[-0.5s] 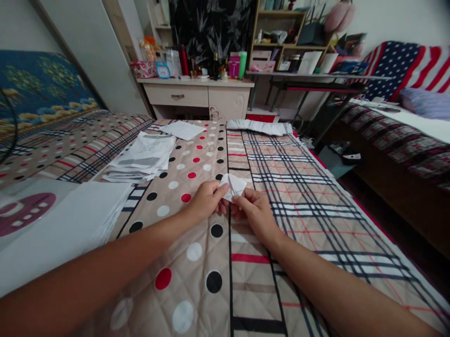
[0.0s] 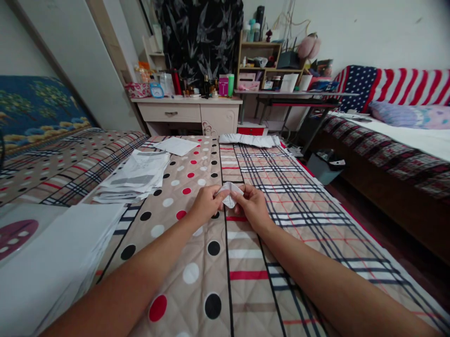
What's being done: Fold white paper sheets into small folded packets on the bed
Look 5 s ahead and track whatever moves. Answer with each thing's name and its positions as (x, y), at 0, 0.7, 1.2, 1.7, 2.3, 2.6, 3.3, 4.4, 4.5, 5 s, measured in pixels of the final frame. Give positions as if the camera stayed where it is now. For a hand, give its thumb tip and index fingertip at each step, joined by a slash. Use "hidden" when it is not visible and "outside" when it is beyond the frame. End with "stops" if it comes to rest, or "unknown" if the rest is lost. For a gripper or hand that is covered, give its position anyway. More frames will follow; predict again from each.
folded white paper boat: (229, 194) (228, 204) (229, 196) (227, 191) (228, 191) (231, 191) (230, 194) (228, 190) stops
left hand: (230, 190)/(225, 200) (230, 191)/(225, 205) (238, 211)/(233, 200) (230, 193)/(226, 194) (227, 194)/(227, 185) (226, 192)/(228, 191) (227, 195)/(233, 194) (217, 190)/(223, 188) (217, 188)/(222, 186) (213, 197)/(221, 194)
right hand: (232, 190)/(236, 195) (231, 192)/(237, 208) (234, 189)/(234, 199) (231, 193)/(240, 189) (235, 193)/(238, 193) (234, 194)/(236, 192) (234, 196)/(232, 194) (241, 188)/(232, 185) (241, 189)/(232, 186) (238, 193)/(235, 194)

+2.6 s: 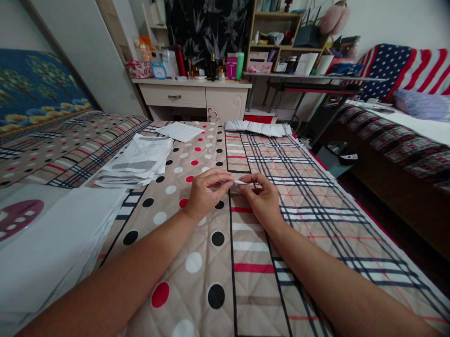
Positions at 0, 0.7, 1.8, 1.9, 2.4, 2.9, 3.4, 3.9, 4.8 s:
left hand: (232, 183)/(235, 181) (233, 186)/(240, 184) (222, 179)/(229, 177) (222, 178)/(228, 176) (218, 187)/(226, 184) (229, 190)/(227, 191) (230, 192)/(223, 184) (229, 190)/(233, 164) (233, 188)/(234, 181)
right hand: (241, 185)/(243, 182) (241, 187)/(239, 185) (249, 179)/(239, 175) (248, 180)/(238, 176) (244, 184)/(241, 184) (242, 188)/(240, 190) (240, 187)/(246, 189) (238, 192)/(243, 194) (236, 188)/(236, 188)

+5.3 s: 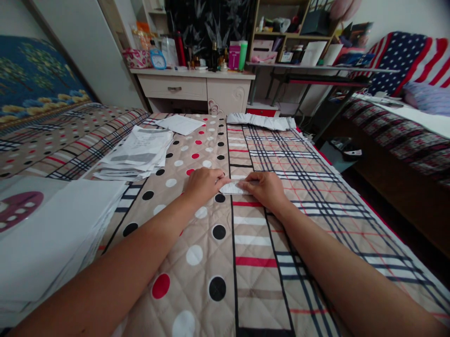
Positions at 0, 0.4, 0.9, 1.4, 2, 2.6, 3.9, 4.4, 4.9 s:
folded white paper boat: (233, 187) (236, 188) (237, 189) (244, 186) (239, 187) (238, 180) (239, 183) (235, 174) (232, 171)
left hand: (231, 179)/(224, 183) (232, 184)/(223, 183) (230, 191)/(227, 190) (224, 189)/(225, 190) (228, 190)/(227, 188) (227, 179)/(228, 180) (230, 175)/(217, 188) (229, 165)/(225, 168) (243, 175)/(238, 179)
right hand: (239, 183)/(244, 185) (241, 185)/(247, 183) (242, 184)/(248, 183) (196, 228)/(218, 176) (240, 190)/(245, 171) (245, 187)/(242, 180) (247, 179)/(261, 193) (246, 175)/(252, 197) (237, 181)/(241, 201)

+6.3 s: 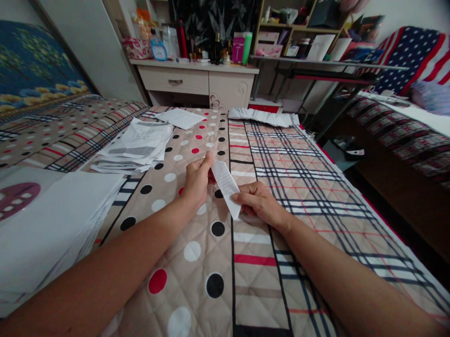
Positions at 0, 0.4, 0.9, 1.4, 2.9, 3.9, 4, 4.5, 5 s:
folded white paper boat: (226, 186) (227, 172) (229, 185) (237, 167) (248, 166) (239, 173) (236, 175) (236, 180) (232, 178)
left hand: (214, 150)/(211, 168) (248, 178)/(241, 179) (224, 156)/(218, 166) (245, 174)/(239, 181) (240, 169)/(236, 181) (224, 175)/(223, 177) (225, 178)/(225, 177) (228, 184)/(229, 177) (216, 174)/(223, 171)
right hand: (232, 197)/(245, 209) (232, 188)/(245, 205) (234, 194)/(250, 208) (240, 176)/(248, 194) (253, 168)/(259, 175) (256, 167)/(254, 165) (253, 172)/(252, 174) (250, 173)/(250, 175) (249, 179)/(250, 178)

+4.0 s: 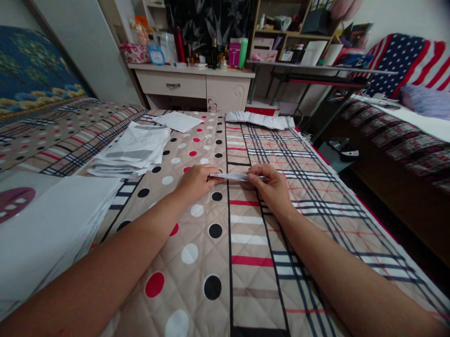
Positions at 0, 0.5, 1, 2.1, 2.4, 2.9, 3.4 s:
folded white paper boat: (233, 177) (233, 181) (230, 179) (230, 177) (229, 178) (247, 155) (265, 142)
left hand: (223, 180)/(223, 179) (226, 186)/(226, 179) (214, 176)/(221, 173) (213, 172)/(220, 168) (210, 173)/(221, 168) (218, 164)/(219, 162) (215, 168)/(218, 164)
right hand: (250, 173)/(249, 176) (247, 175)/(247, 177) (246, 181)/(247, 180) (249, 181)/(252, 187) (249, 180)/(250, 185) (267, 160)/(264, 163) (283, 144)/(285, 138)

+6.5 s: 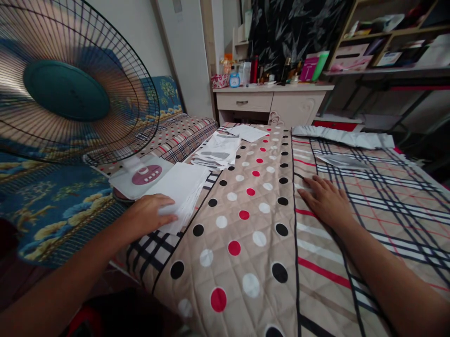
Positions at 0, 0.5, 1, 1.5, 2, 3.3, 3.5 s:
white lined paper sheet: (176, 187) (176, 186) (174, 179) (281, 164) (292, 213) (284, 206) (283, 207)
left hand: (176, 215)/(174, 206) (174, 209)/(166, 213) (185, 189)/(176, 192) (257, 133)/(249, 141) (261, 212)/(263, 210) (275, 199)/(271, 195) unknown
right hand: (301, 188)/(304, 180) (301, 188)/(305, 179) (302, 188)/(304, 180) (352, 169)/(297, 167) (318, 193)/(316, 190) (303, 207)/(309, 209) (309, 205)/(311, 197)

